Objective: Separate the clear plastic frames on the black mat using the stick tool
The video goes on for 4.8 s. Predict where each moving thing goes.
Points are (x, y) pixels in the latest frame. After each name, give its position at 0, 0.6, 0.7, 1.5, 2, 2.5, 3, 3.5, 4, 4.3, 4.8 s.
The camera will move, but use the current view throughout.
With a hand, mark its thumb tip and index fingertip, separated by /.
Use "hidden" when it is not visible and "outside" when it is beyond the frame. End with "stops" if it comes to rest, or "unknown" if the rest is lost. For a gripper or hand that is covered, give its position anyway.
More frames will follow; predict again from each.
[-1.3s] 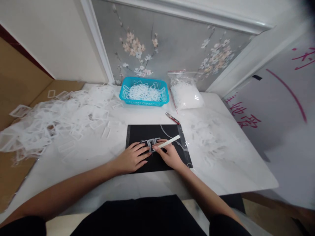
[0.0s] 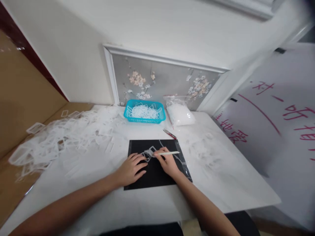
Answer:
white stick tool: (167, 153) (162, 155) (162, 154) (161, 154) (161, 155) (161, 155) (159, 159) (160, 157) (164, 154) (163, 155) (158, 158)
bunch of clear plastic frames: (149, 154) (148, 159) (148, 159) (148, 160) (147, 159) (147, 160) (147, 159) (146, 158) (147, 160) stops
left hand: (145, 170)/(149, 164) (144, 163)/(144, 164) (144, 162)/(144, 164) (143, 164)/(144, 166) (142, 163)/(142, 165) (142, 164)/(142, 167) (141, 164)/(142, 167) (141, 164)/(142, 166) (145, 163)/(144, 162) (145, 163)/(144, 165) (145, 163)/(145, 168)
right hand: (157, 153)/(153, 154) (151, 160)/(149, 163) (151, 160)/(149, 164) (150, 161)/(147, 162) (150, 161)/(147, 164) (150, 162)/(147, 164) (148, 164)/(145, 165) (149, 160)/(146, 162) stops

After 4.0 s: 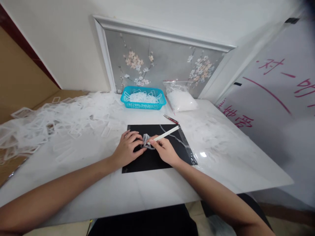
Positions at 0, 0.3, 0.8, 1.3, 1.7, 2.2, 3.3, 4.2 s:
white stick tool: (165, 134) (164, 135) (159, 139) (199, 119) (169, 133) (159, 136) (162, 140) (203, 121)
left hand: (144, 146)/(144, 145) (144, 146)/(143, 148) (144, 146)/(144, 151) (139, 147)/(137, 151) (139, 147)/(140, 143) (139, 148)/(139, 149) (145, 146)/(143, 150) (142, 143)/(141, 143)
right hand: (150, 140)/(147, 143) (150, 141)/(147, 144) (148, 141)/(144, 144) (192, 119)/(189, 120) (160, 134)/(156, 136) (147, 142)/(147, 147) (148, 142)/(145, 145) (190, 119)/(188, 120)

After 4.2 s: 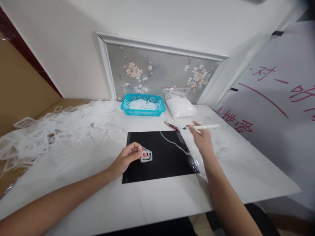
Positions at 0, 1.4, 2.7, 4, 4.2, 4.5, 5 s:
white stick tool: (202, 127) (167, 166) (162, 174) (175, 143) (155, 169) (156, 170) (168, 157)
bunch of clear plastic frames: (146, 155) (144, 161) (143, 164) (148, 159) (148, 159) (148, 161) (151, 157)
left hand: (142, 151)/(141, 152) (144, 154)/(145, 155) (147, 159)/(144, 164) (143, 151)/(142, 153) (146, 154)/(144, 154) (147, 156)/(148, 152) (146, 155)/(145, 154)
right hand: (189, 126)/(187, 127) (151, 157)/(159, 156) (148, 162)/(158, 164) (165, 142)/(172, 143) (143, 161)/(154, 159) (146, 160)/(156, 160) (157, 145)/(164, 149)

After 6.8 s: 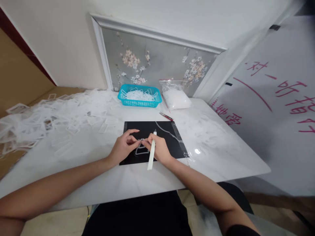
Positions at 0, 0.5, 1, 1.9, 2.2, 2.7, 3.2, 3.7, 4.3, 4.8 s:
white stick tool: (152, 153) (150, 154) (161, 149) (167, 140) (164, 147) (158, 152) (159, 153) (156, 152) (161, 150) (160, 151)
bunch of clear plastic frames: (142, 147) (142, 148) (146, 139) (146, 141) (144, 142) (144, 142) (144, 143) (143, 144) (144, 151) (146, 153)
left hand: (140, 140)/(139, 132) (140, 144)/(142, 132) (136, 139)/(137, 128) (143, 148)/(140, 142) (143, 145)/(141, 146) (142, 142)/(142, 145) (143, 146)/(142, 145) (139, 148)/(139, 150) (139, 140)/(141, 138) (141, 145)/(142, 149)
right hand: (143, 142)/(153, 145) (143, 145)/(151, 146) (149, 137)/(159, 140) (150, 135)/(157, 137) (146, 139)/(156, 141) (144, 144)/(154, 146) (146, 142)/(155, 146) (147, 143)/(155, 146) (148, 145)/(157, 143) (149, 146)/(155, 144)

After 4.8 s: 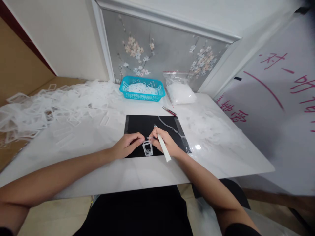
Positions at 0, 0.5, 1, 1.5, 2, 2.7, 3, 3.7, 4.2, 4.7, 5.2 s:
white stick tool: (163, 146) (163, 144) (157, 147) (157, 149) (184, 127) (182, 128) (171, 130) (177, 126) (168, 137) (166, 140) (170, 134)
bunch of clear plastic frames: (148, 147) (149, 147) (146, 143) (145, 141) (162, 124) (159, 133) (151, 138) (149, 132) (149, 143) (147, 148) (148, 145)
left hand: (143, 139)/(143, 144) (143, 141)/(143, 144) (143, 139)/(141, 142) (142, 141)/(140, 144) (138, 133)/(137, 135) (147, 143)/(147, 130) (148, 144)/(147, 146) (140, 131)/(136, 139) (146, 147)/(145, 139) (147, 144)/(146, 146) (146, 142)/(142, 147)
right hand: (152, 140)/(157, 138) (151, 136)/(157, 136) (146, 139)/(156, 141) (147, 140)/(156, 143) (173, 120)/(178, 123) (165, 126)/(169, 125) (158, 131)/(163, 130) (164, 125)/(170, 126) (151, 136)/(159, 135) (150, 140)/(158, 137) (153, 133)/(161, 133)

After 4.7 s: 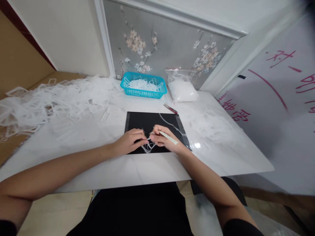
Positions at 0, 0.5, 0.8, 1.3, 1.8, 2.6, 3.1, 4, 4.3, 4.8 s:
white stick tool: (167, 137) (171, 131) (172, 131) (163, 146) (161, 147) (167, 142) (162, 145) (159, 148) (157, 148) (156, 145)
left hand: (148, 141)/(147, 143) (146, 139)/(143, 144) (143, 138)/(138, 143) (143, 140)/(139, 146) (144, 143)/(141, 148) (144, 136)/(147, 136) (144, 137)/(145, 140) (143, 138)/(143, 140) (144, 139)/(143, 141) (142, 137)/(142, 140)
right hand: (151, 138)/(159, 135) (154, 130)/(163, 130) (154, 130)/(162, 130) (146, 144)/(154, 140) (147, 139)/(156, 140) (151, 137)/(158, 135) (147, 140)/(155, 138) stops

